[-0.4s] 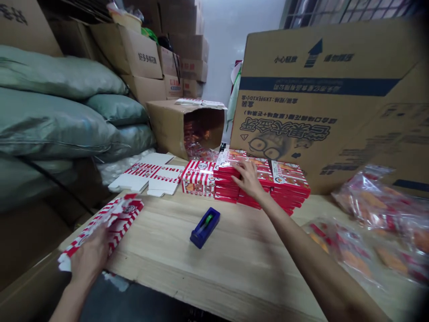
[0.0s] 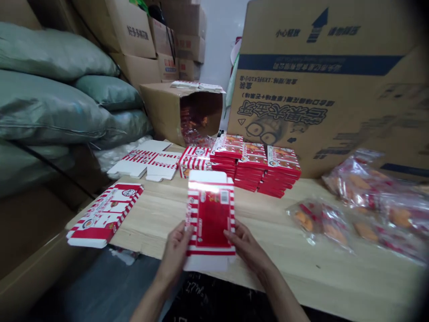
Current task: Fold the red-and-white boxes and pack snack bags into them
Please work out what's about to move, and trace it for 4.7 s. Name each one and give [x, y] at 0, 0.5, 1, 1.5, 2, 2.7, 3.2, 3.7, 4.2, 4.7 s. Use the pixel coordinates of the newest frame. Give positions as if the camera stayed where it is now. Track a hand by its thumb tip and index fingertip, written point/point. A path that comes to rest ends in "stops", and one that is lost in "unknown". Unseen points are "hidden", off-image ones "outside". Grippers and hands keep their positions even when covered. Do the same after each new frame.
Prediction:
red-and-white snack box: [210, 221] [256, 259] [257, 269] [263, 272] [261, 276] [256, 293] [260, 303] [263, 309] [260, 307] [267, 316]
left hand: [190, 222]/[193, 214] [234, 238]/[231, 233] [245, 247]/[240, 244] [247, 281]/[236, 248] [244, 275]/[244, 269] [232, 248]/[232, 236] [229, 249]/[232, 256] [238, 251]/[233, 238] [238, 261]/[245, 255] [248, 261]/[251, 260]
right hand: [227, 228]/[221, 215] [255, 271]/[246, 258] [250, 268]/[244, 253] [258, 266]/[254, 253] [271, 280]/[259, 257] [264, 288]/[253, 267] [266, 270]/[261, 251] [269, 262]/[266, 246] [266, 271]/[257, 262] [261, 268]/[251, 262]

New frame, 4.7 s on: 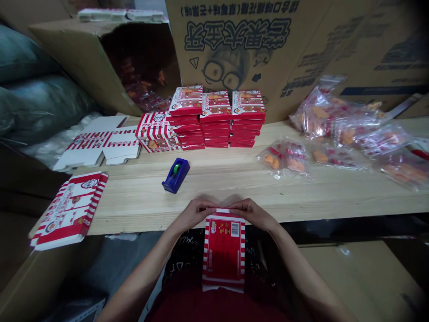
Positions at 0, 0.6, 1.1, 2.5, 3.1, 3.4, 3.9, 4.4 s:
red-and-white snack box: [225, 250] [225, 247] [225, 253] [228, 255] [228, 254] [228, 255] [238, 259] [233, 250]
right hand: [229, 212]/[222, 210] [231, 212]/[224, 210] [233, 217]/[224, 214] [242, 229]/[233, 218] [240, 227]/[230, 217] [242, 226]/[230, 221] [249, 238]/[237, 229] [250, 222]/[240, 220]

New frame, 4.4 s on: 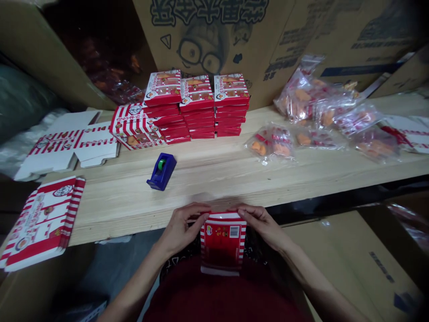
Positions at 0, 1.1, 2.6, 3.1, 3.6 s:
red-and-white snack box: [223, 241] [220, 247] [222, 244] [212, 210] [208, 216]
left hand: [210, 215]/[215, 211] [204, 228]/[221, 214] [198, 206]/[197, 189] [156, 174]/[156, 180] [149, 183]/[152, 189]
right hand: [238, 212]/[229, 210] [235, 224]/[223, 214] [232, 214]/[225, 209] [231, 184]/[229, 177] [228, 187]/[226, 179]

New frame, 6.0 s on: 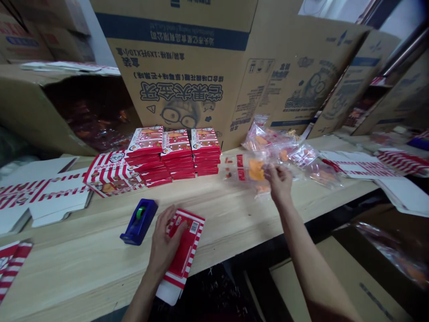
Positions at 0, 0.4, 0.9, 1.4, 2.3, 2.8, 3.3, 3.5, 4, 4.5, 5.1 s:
red-and-white snack box: [180, 250] [172, 272] [179, 247] [196, 244] [195, 248] [187, 250] [178, 240] [187, 231] [188, 248] [188, 247] [189, 242]
clear plastic snack bag: hidden [186, 232] outside [134, 301] [162, 260] [159, 249] [181, 225] [195, 227] [196, 238] stops
left hand: [184, 221]/[175, 206] [167, 248]/[168, 235] outside [122, 310]/[128, 299] [146, 263]/[146, 250] [145, 253]/[148, 241] [166, 241]/[175, 228] [179, 244]/[166, 215] [177, 240]/[185, 230] [164, 238]/[180, 224] [178, 233]/[184, 220]

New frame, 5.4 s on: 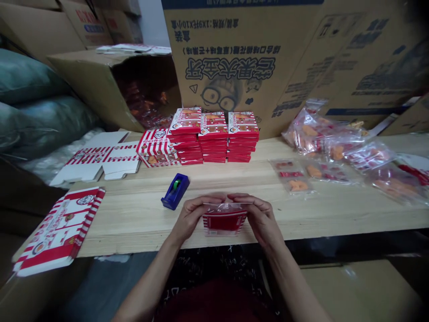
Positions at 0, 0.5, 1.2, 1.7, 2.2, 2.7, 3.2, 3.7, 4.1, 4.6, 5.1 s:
red-and-white snack box: [225, 216] [217, 266] [218, 273] [216, 277] [217, 271] [218, 273] [215, 272] [213, 277] [219, 277] [226, 216] [213, 220]
left hand: [211, 208]/[219, 203] [212, 230]/[216, 219] [208, 232]/[215, 227] [207, 240]/[212, 235] [214, 235]/[220, 229] [214, 232]/[217, 234] [207, 238]/[219, 236] [204, 253]/[214, 242] [183, 213]/[177, 202] [171, 192]/[170, 197] [162, 205]/[163, 210]
right hand: [242, 204]/[237, 202] [234, 227]/[232, 222] [231, 236]/[230, 231] [229, 244]/[223, 236] [225, 237]/[219, 231] [224, 234]/[219, 230] [228, 247]/[219, 234] [225, 252]/[214, 240] [228, 244]/[223, 239] [246, 209]/[243, 201] [230, 219]/[222, 210]

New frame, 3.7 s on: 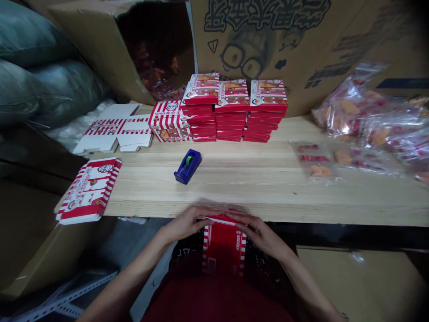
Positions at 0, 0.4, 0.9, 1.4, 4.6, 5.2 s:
red-and-white snack box: [224, 245] [229, 245] [242, 192] [229, 194] [234, 86] [234, 86]
red-and-white snack box: [90, 190] [90, 190] [90, 190] [90, 190] [82, 188] [211, 186]
left hand: [215, 224]/[225, 216] [195, 187]/[190, 176] [183, 166]/[182, 171] [174, 178]/[175, 183] [88, 192]/[92, 193] [185, 199]/[191, 192]
right hand: [235, 225]/[226, 214] [239, 218]/[234, 214] [264, 187]/[261, 179] [246, 196]/[238, 186] [238, 109]/[238, 88] [222, 189]/[215, 180]

